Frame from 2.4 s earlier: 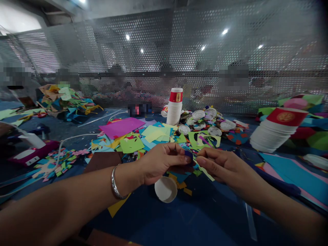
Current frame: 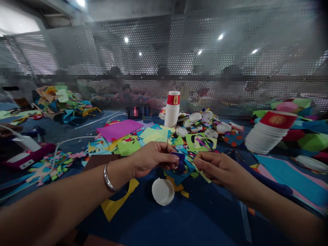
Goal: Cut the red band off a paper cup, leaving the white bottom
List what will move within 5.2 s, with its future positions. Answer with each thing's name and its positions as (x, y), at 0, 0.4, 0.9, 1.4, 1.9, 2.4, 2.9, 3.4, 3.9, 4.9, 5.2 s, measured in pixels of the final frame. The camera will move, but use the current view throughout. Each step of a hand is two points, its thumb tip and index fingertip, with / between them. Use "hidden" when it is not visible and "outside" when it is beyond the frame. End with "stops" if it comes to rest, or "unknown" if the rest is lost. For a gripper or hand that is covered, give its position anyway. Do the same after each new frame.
small dark blue paper piece: (179, 159) (180, 156) (180, 153) (173, 152) (178, 153) (181, 157) (182, 158) (177, 153) (183, 150) (189, 156) (186, 154)
small scissors with dark red handles: (195, 161) (195, 161) (196, 159) (195, 159) (194, 160) (194, 162) (195, 162) (194, 159) (195, 158) (198, 157) (201, 153)
left hand: (184, 159)/(174, 158) (184, 158)/(175, 158) (185, 155)/(177, 155) (186, 158)/(178, 157) (192, 159)/(185, 161) (197, 164)/(187, 167) (196, 165)/(190, 170) (190, 158)/(179, 159) (190, 157)/(186, 157) (195, 165)/(194, 166) (190, 166)/(185, 160)
right hand: (192, 161)/(203, 172) (192, 161)/(202, 172) (193, 159)/(205, 171) (192, 157)/(196, 167) (190, 160)/(191, 168) (190, 163)/(193, 174) (191, 164)/(197, 175) (191, 158)/(197, 168) (192, 156)/(198, 167) (194, 156)/(204, 170) (196, 152)/(201, 162)

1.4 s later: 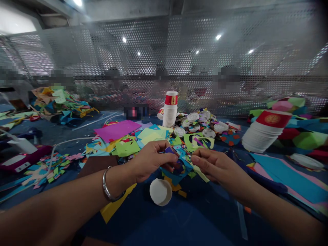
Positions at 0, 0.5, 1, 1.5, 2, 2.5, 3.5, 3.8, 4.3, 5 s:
small dark blue paper piece: (171, 152) (176, 152) (179, 157) (179, 158) (175, 153) (180, 150) (187, 156) (184, 154) (179, 156) (174, 158)
small scissors with dark red handles: (193, 159) (192, 160) (191, 162) (192, 162) (192, 159) (192, 158) (195, 157) (198, 152) stops
left hand: (183, 158)/(176, 157) (189, 159)/(183, 161) (193, 164)/(184, 167) (193, 165)/(188, 169) (187, 158)/(176, 159) (187, 157)/(183, 157) (192, 165)/(191, 166) (187, 165)/(183, 160) (181, 173)/(189, 168) (177, 165)/(178, 161)
right hand: (189, 156)/(194, 166) (187, 160)/(189, 168) (187, 163)/(191, 173) (188, 164)/(194, 175) (188, 158)/(195, 168) (189, 156)/(195, 167) (191, 156)/(201, 169) (193, 151)/(198, 161) (194, 150)/(199, 162) (190, 154)/(199, 164)

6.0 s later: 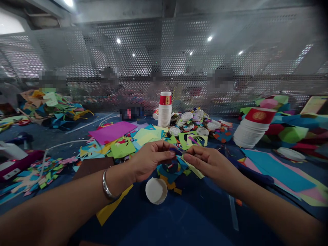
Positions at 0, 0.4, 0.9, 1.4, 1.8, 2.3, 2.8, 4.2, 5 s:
left hand: (180, 153)/(177, 151) (179, 155)/(176, 153) (178, 155)/(177, 153) (179, 154)/(174, 154) (175, 151)/(172, 145) (177, 151)/(170, 145) (178, 155)/(170, 148) (186, 158)/(176, 157) (180, 154)/(175, 152)
right hand: (182, 155)/(193, 165) (181, 156)/(189, 166) (182, 157)/(191, 166) (182, 156)/(190, 167) (182, 154)/(192, 164) (181, 156)/(192, 165) (183, 155)/(193, 166) (182, 158)/(189, 166) (181, 156)/(184, 165)

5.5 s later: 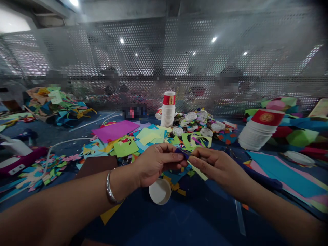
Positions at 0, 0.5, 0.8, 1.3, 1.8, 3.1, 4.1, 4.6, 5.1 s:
small dark blue paper piece: (181, 153) (181, 154) (180, 154) (171, 160) hidden hidden hidden hidden hidden
small scissors with dark red handles: (191, 156) (192, 157) (191, 157) (197, 148) (196, 149) (195, 155) (200, 163) (200, 163) (201, 169)
left hand: (186, 156)/(180, 154) (187, 158)/(181, 156) (187, 158)/(181, 157) (174, 161)/(174, 157) (186, 183)/(186, 176) (181, 180)/(186, 180) (194, 215)/(194, 212) (188, 229)/(185, 227) (182, 187)/(183, 190)
right hand: (187, 159)/(192, 169) (187, 160)/(196, 170) (186, 159)/(196, 169) (194, 147)/(203, 160) (191, 152)/(201, 160) (190, 158)/(198, 163) (196, 166)/(200, 165) (201, 164)/(206, 171) (204, 170)/(209, 176)

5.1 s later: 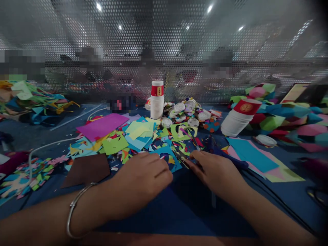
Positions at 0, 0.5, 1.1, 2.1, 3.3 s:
small dark blue paper piece: hidden (172, 189) (169, 195) hidden hidden
left hand: (167, 180)/(168, 182) (173, 213)/(173, 206) (170, 214)/(174, 208) (174, 221)/(178, 212) (174, 222)/(179, 208)
right hand: (188, 159)/(193, 164) (210, 177)/(206, 175) (231, 163)/(230, 155) (230, 162)/(224, 150) (199, 153)/(196, 154)

